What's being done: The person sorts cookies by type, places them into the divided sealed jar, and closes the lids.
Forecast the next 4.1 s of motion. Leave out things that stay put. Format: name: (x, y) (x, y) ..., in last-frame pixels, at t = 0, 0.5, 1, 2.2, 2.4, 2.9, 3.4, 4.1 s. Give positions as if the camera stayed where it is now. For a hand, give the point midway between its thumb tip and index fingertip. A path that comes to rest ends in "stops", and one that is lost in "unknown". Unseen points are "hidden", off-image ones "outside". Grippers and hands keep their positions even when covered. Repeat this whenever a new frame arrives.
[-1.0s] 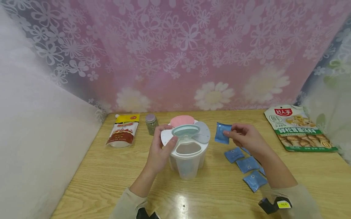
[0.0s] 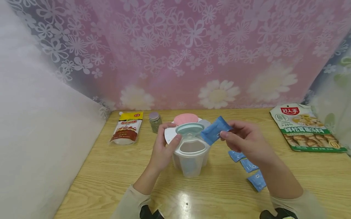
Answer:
small blue cookie packet: (216, 131) (198, 143) hidden hidden hidden hidden hidden hidden
right hand: (225, 134) (209, 145) (211, 145) (239, 146) (240, 146) (241, 147) (241, 150) (240, 153)

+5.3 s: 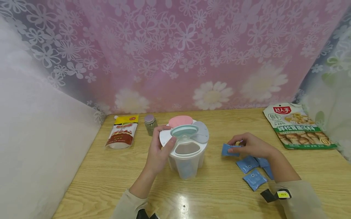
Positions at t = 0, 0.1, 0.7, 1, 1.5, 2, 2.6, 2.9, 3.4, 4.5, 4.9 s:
small blue cookie packet: (231, 150) (231, 150) (226, 146) (224, 145) (221, 138) (200, 137) (191, 144) hidden hidden hidden hidden
right hand: (231, 149) (232, 148) (234, 144) (234, 145) (231, 138) (209, 136) (202, 146) (202, 146) (208, 147) (234, 154) (244, 153)

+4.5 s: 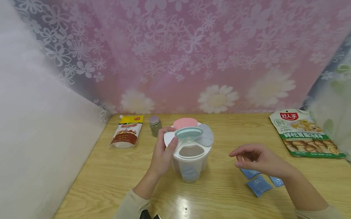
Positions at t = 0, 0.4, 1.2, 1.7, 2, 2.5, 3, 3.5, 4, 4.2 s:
small blue cookie packet: (250, 172) (250, 172) (250, 172) (253, 170) (252, 169) (253, 170) (251, 166) (245, 165) (241, 158) (242, 151)
right hand: (238, 159) (249, 158) (254, 166) (253, 169) (251, 168) (251, 168) (247, 163) (245, 161) (244, 155) (244, 148)

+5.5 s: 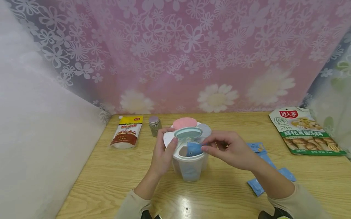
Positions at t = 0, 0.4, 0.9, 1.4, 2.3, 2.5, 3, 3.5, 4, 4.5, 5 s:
small blue cookie packet: (257, 186) (257, 186) (257, 186) (257, 186) (257, 186) (257, 185) (257, 181) (260, 179) (250, 174) (241, 164) (217, 144)
right hand: (207, 150) (219, 152) (232, 160) (250, 167) (262, 181) (259, 182) (259, 180) (259, 174) (257, 169) (250, 159) (228, 138)

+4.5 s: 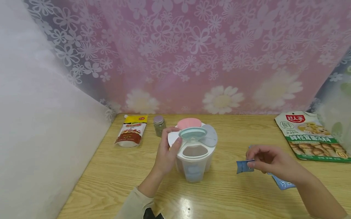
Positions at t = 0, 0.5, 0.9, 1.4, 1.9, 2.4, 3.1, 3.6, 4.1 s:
small blue cookie packet: (245, 166) (221, 145) (207, 139) (192, 156) hidden hidden hidden hidden hidden
right hand: (254, 162) (233, 140) (220, 134) (213, 143) (225, 142) (236, 149) (251, 150) (258, 148) (260, 149)

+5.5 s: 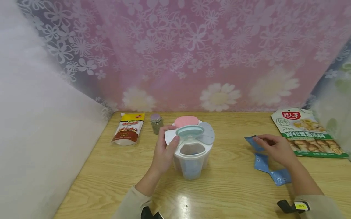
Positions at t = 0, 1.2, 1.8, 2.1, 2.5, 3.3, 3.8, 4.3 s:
small blue cookie packet: (255, 143) (229, 151) (202, 139) (194, 146) hidden hidden hidden hidden
right hand: (258, 140) (238, 143) (214, 137) (205, 143) (204, 143) (223, 146) (240, 146) (256, 149)

